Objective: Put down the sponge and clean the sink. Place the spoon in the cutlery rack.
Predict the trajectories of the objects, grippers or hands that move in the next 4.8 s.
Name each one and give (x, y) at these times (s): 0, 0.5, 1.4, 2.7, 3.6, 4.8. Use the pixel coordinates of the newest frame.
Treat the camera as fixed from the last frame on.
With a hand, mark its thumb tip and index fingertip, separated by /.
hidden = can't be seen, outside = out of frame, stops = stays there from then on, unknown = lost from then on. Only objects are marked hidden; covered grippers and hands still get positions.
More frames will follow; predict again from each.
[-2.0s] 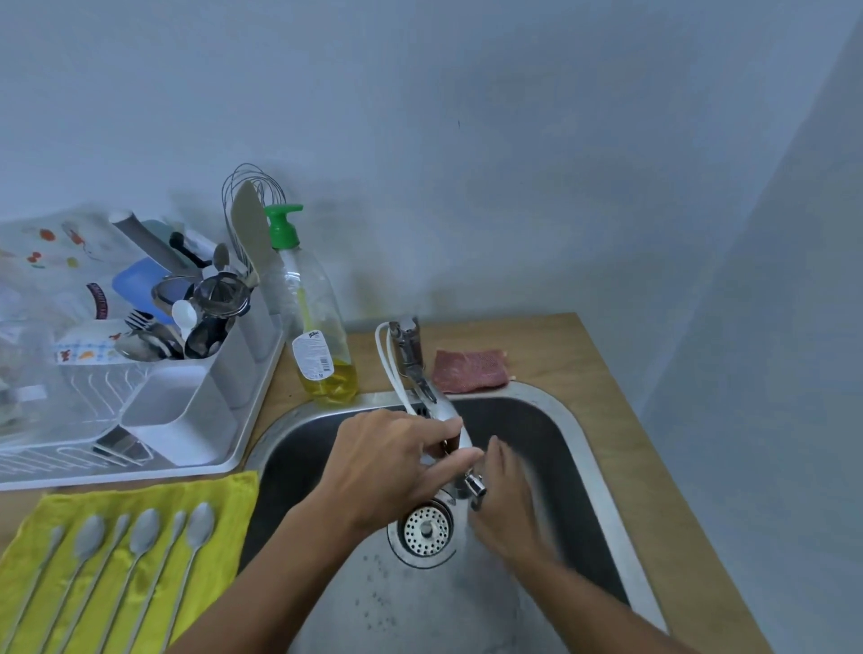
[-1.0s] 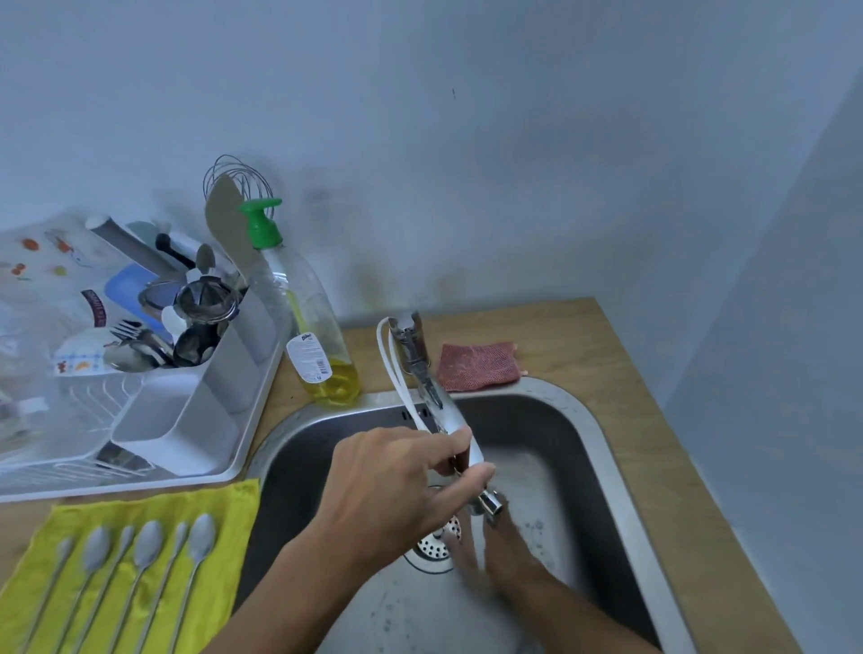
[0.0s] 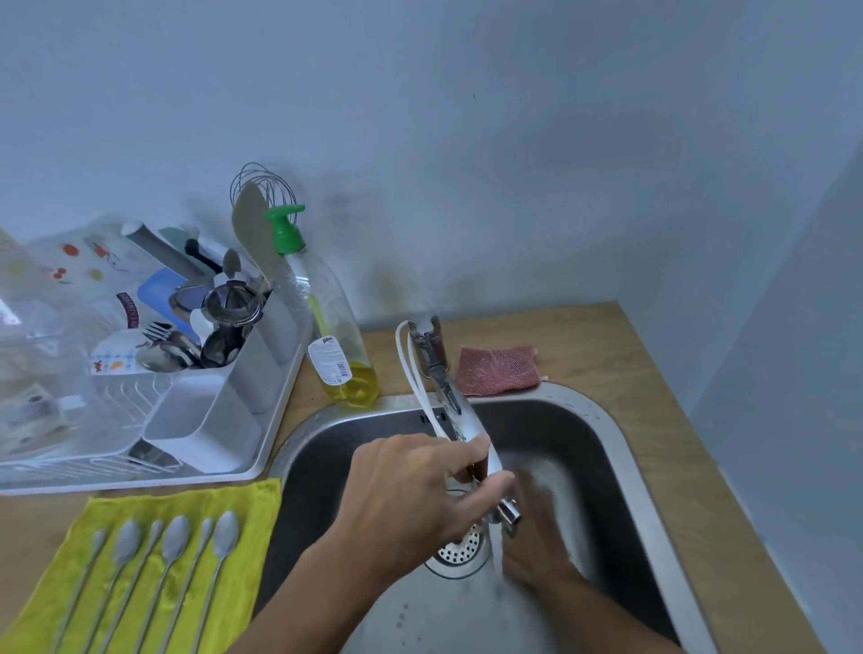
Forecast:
chrome swivel faucet: (461, 415) (440, 432) (370, 429) (335, 460) (270, 450) (270, 450)
long spoon with large bowl: (213, 581) (213, 581) (213, 581) (213, 581) (213, 581) (193, 575)
left hand: (516, 472)/(496, 450) (489, 477)/(478, 457) (350, 498)/(366, 448) (338, 492)/(353, 451) (190, 536)/(198, 521) (189, 587)/(169, 556)
right hand: (496, 520)/(504, 486) (440, 534)/(442, 531) (421, 393)/(418, 346) (454, 563)/(455, 565) (307, 562)/(316, 574) (212, 508)/(207, 529)

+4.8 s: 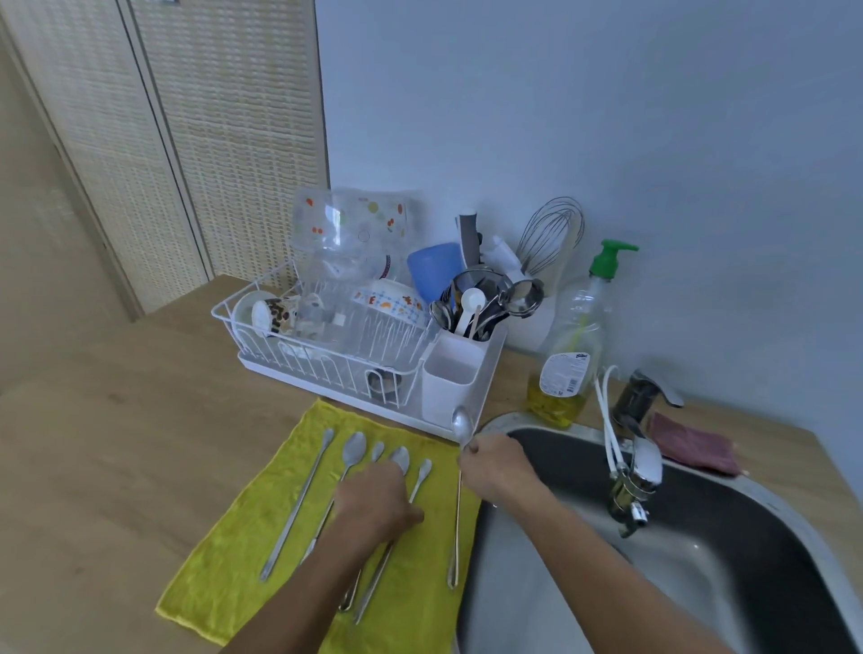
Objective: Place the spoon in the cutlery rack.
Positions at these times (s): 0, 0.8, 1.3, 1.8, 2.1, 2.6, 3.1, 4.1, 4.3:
long spoon with large bowl: (458, 499) (450, 339) (436, 348) (439, 339) stops
long spoon with small bowl: (391, 543) (392, 544) (391, 543) (391, 433) (414, 292) (445, 352) (454, 343) stops
left hand: (415, 509)/(394, 476) (411, 511)/(394, 484) (411, 510)/(395, 510) (398, 404)/(398, 404) (409, 276)/(408, 278) (455, 328)/(454, 336) (452, 332)/(449, 337) (359, 475)/(359, 473) (356, 474)/(359, 472)
right hand: (470, 452)/(468, 467) (459, 319)/(459, 332) (453, 343)/(451, 357) (453, 371)/(476, 343) (453, 372)/(478, 341) (452, 373)/(477, 340) (453, 372)/(479, 341) (454, 374)/(476, 350) (455, 416)/(474, 412)

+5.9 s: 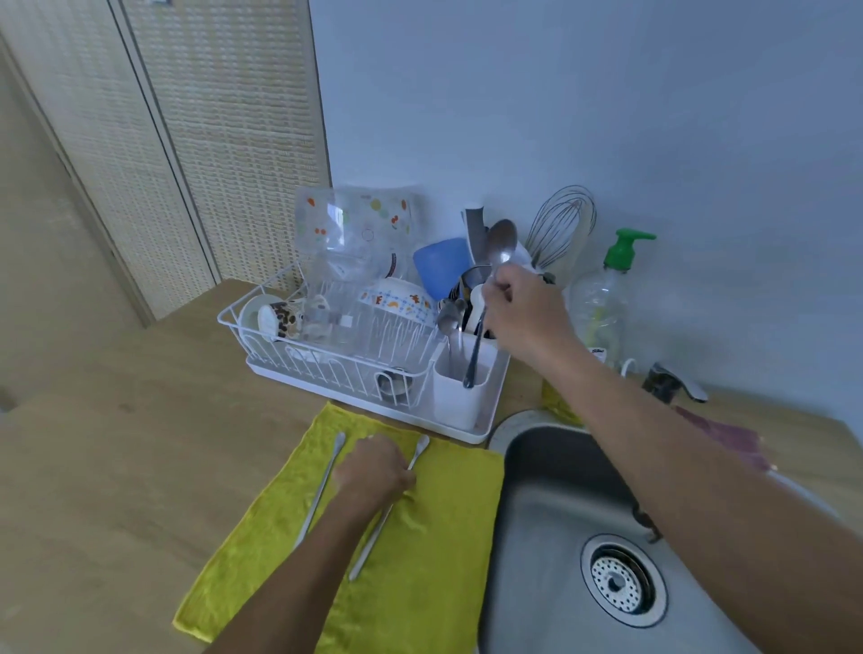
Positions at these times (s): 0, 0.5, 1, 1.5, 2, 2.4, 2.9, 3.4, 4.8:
long spoon with large bowl: (485, 303) (495, 330) (480, 342) (481, 338) (481, 338) (481, 338) (481, 338) (481, 338) hidden
long spoon with small bowl: (388, 510) (412, 500) (410, 495) (429, 366) (491, 313) (495, 337) (495, 335) (495, 335) hidden
long spoon with large bowl: hidden hidden hidden (366, 500) (366, 500) (366, 500) (366, 500) (366, 500) (392, 501)
long spoon with small bowl: (320, 491) (320, 491) (320, 491) (320, 491) hidden hidden hidden (331, 508) (330, 479)
left hand: (406, 479)/(400, 486) (428, 468)/(421, 471) (420, 458)/(410, 471) (438, 334)/(433, 336) (496, 289)/(494, 297) (500, 328)/(497, 342) (444, 348)/(441, 355) (355, 450)/(350, 443) (351, 465)/(357, 461)
right hand: (490, 281)/(491, 304) (501, 322)/(501, 336) (493, 349)/(499, 355) (500, 366)/(518, 338) (495, 370)/(518, 337) (498, 369)/(521, 334) (498, 367)/(519, 337) (498, 371)/(519, 342) (399, 476)/(395, 478)

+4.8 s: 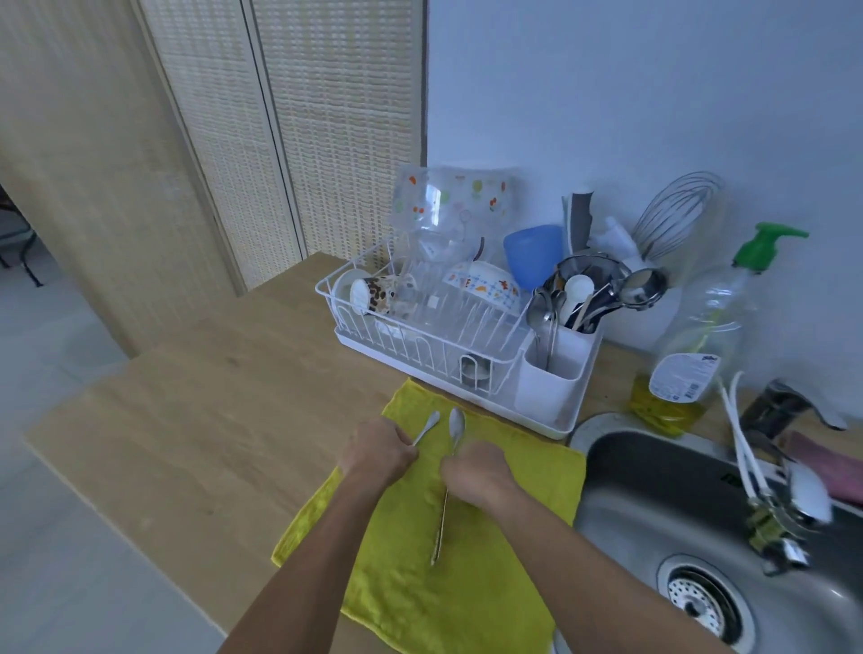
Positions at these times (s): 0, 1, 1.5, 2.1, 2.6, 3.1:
long spoon with large bowl: (446, 488) (554, 327) stops
long spoon with small bowl: (399, 457) (423, 449) (412, 460) (523, 303) (558, 318) (566, 332)
left hand: (409, 450)/(414, 448) (428, 438)/(429, 442) (432, 430)/(437, 432) (521, 282)/(522, 282) (558, 303)/(556, 312) (553, 316)/(555, 330)
right hand: (456, 465)/(450, 467) (565, 330)/(564, 332) (556, 336)/(564, 346) (555, 365)/(584, 331) stops

